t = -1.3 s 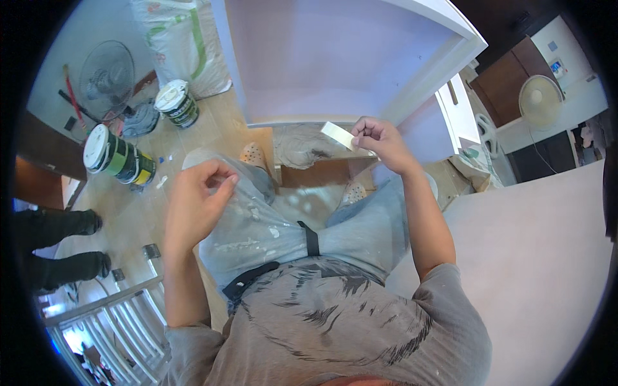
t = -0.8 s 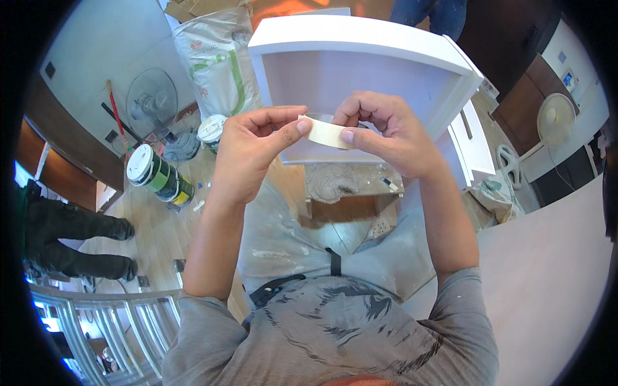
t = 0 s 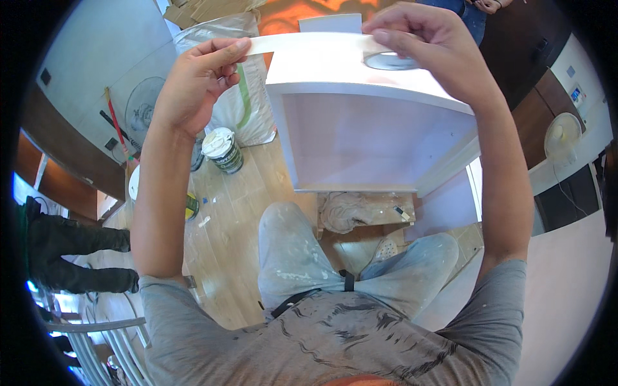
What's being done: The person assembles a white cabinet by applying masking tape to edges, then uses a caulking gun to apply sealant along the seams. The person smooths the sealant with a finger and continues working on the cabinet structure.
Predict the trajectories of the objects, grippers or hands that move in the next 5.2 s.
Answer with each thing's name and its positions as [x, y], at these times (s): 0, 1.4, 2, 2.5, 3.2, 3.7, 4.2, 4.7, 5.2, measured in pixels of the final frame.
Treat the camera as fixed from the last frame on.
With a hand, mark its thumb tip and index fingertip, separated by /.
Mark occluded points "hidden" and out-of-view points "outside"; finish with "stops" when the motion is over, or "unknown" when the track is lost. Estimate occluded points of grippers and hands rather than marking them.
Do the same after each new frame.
masking tape roll: [389, 56] [386, 85] [388, 85] [386, 86] [384, 86] [387, 87] [404, 79] [462, 82] [468, 88]
left hand: [247, 42]/[250, 47] [273, 77]/[265, 83] [273, 80]/[264, 83] [273, 82]/[263, 85] [263, 72]/[262, 58] [351, 113]/[357, 76] [342, 111]/[346, 75] stops
right hand: [379, 40]/[370, 33] [386, 76]/[384, 71] [388, 81]/[385, 73] [388, 82]/[384, 74] [381, 80]/[386, 75] [384, 79]/[385, 72] [380, 68]/[391, 70] [450, 69]/[448, 68] [461, 98]/[460, 93]

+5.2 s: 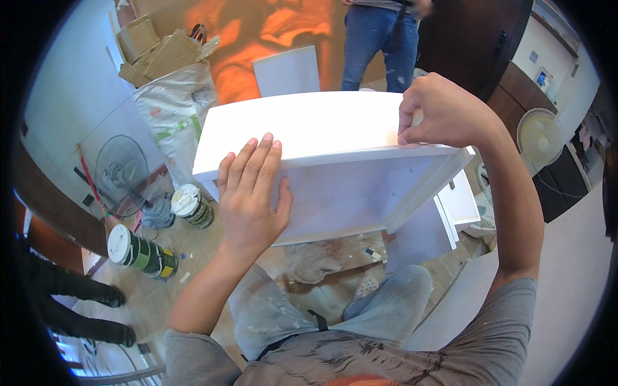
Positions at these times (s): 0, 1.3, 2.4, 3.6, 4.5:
masking tape roll: [417, 124] [412, 126] [427, 129] [471, 126] [474, 137]
left hand: [277, 183]/[277, 144] [274, 182]/[276, 144] [391, 171]/[392, 133] [384, 175]/[392, 133] [385, 178]/[392, 136]
right hand: [409, 138]/[409, 131] [410, 141]/[407, 135] [408, 124]/[409, 120] [462, 141]/[459, 134] [463, 145]/[461, 138]

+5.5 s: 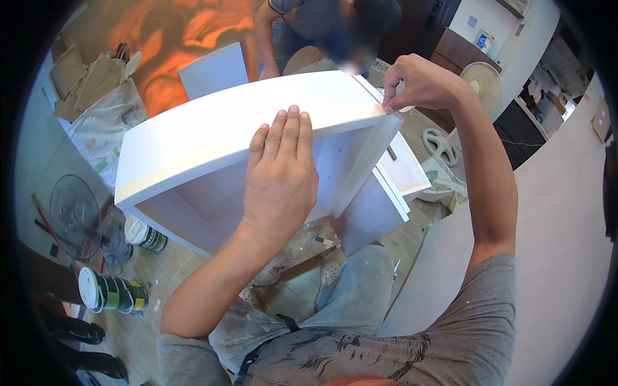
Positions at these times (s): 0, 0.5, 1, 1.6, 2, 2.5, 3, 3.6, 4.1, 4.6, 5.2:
masking tape roll: [401, 94] [398, 96] [405, 100] [404, 94] [402, 107] [406, 88] [407, 85] [412, 82] [409, 81] [410, 75] [372, 76]
small utility knife: [322, 240] [322, 240] [322, 240] [322, 240] [322, 240] [320, 241] [405, 171] [388, 119] [392, 122] [387, 113] [430, 161]
right hand: [394, 108]/[391, 101] [391, 109]/[388, 102] [393, 112]/[387, 103] [398, 68]/[398, 56] [332, 226]/[333, 222] [323, 243]/[325, 240] [401, 185]/[408, 175] [391, 121]/[390, 111] [391, 122]/[388, 112] [391, 118]/[387, 108] [426, 165]/[431, 154]

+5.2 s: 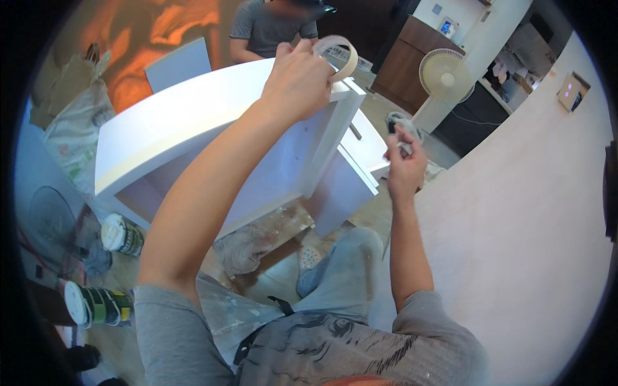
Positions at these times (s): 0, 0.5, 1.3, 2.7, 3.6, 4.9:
masking tape roll: [335, 58] [340, 71] [308, 228] hidden hidden hidden
open white cabinet drawer: [256, 164] [256, 164] [256, 164] [256, 164] [215, 163] [170, 168]
small utility knife: [394, 133] [347, 195] [352, 214] hidden hidden hidden
left hand: [334, 82]/[326, 76] [331, 96]/[329, 86] [312, 241]/[305, 239] [127, 242]/[132, 242] [179, 219]/[187, 216] [56, 216]/[66, 216]
right hand: [390, 138]/[394, 128] [337, 198]/[338, 190] [336, 212]/[332, 207] [364, 213]/[358, 205] [338, 125]/[337, 120] [264, 155]/[256, 151]

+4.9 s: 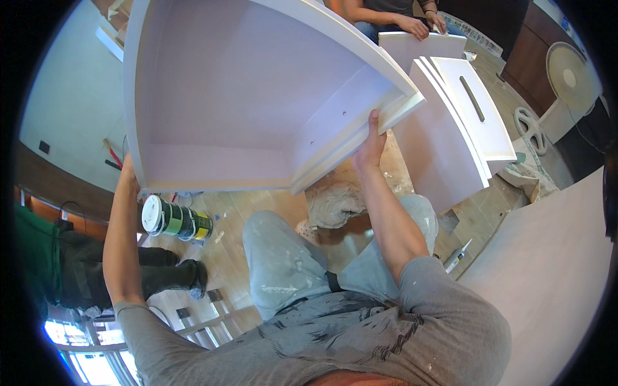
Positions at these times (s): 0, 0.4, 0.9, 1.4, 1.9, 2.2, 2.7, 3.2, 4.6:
open white cabinet drawer: [256, 96] [267, 105] [285, 105] [298, 99] [313, 95] [317, 99] [326, 98] [323, 102] [324, 105]
left hand: [149, 136]/[161, 139] [161, 132]/[171, 136] [161, 106]/[170, 115] [185, 66]/[186, 63] [198, 51]/[199, 48] [203, 44]/[200, 47] [190, 45]/[213, 49] [228, 101]/[244, 92] [239, 163]/[238, 167]
right hand: [376, 111]/[371, 107] [378, 118]/[372, 117] [380, 128]/[376, 133] [402, 139]/[408, 136] [392, 124]/[401, 117] [404, 134]/[411, 133] [404, 131]/[411, 131] [408, 131]/[411, 124] [428, 154]/[439, 161]

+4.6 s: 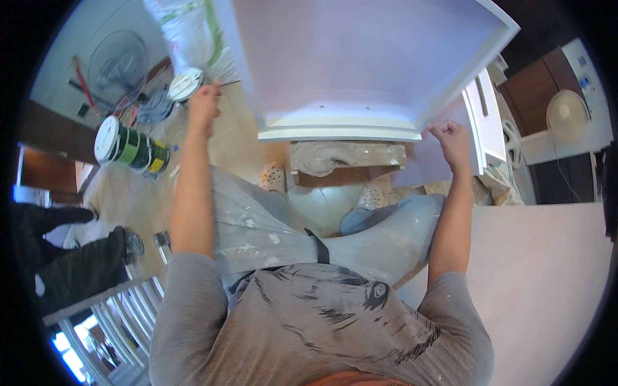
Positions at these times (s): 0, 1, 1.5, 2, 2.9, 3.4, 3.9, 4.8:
caulking gun with sealant tube: [404, 242] [404, 242] [404, 242] [404, 242] [404, 242] [399, 241] [453, 236] [140, 85]
left hand: [222, 85]/[219, 89] [264, 97]/[267, 94] [210, 111]/[216, 108] [276, 146]/[277, 147] [235, 129]/[236, 135] [235, 153]/[229, 173] [321, 177]/[318, 153] [50, 148]/[60, 121]
right hand: [431, 126]/[439, 137] [437, 170]/[433, 166] [447, 193]/[463, 192] [390, 163]/[393, 153] [391, 196]/[382, 195] [384, 243]/[394, 250] [433, 240]/[443, 244] [318, 160]/[316, 149]

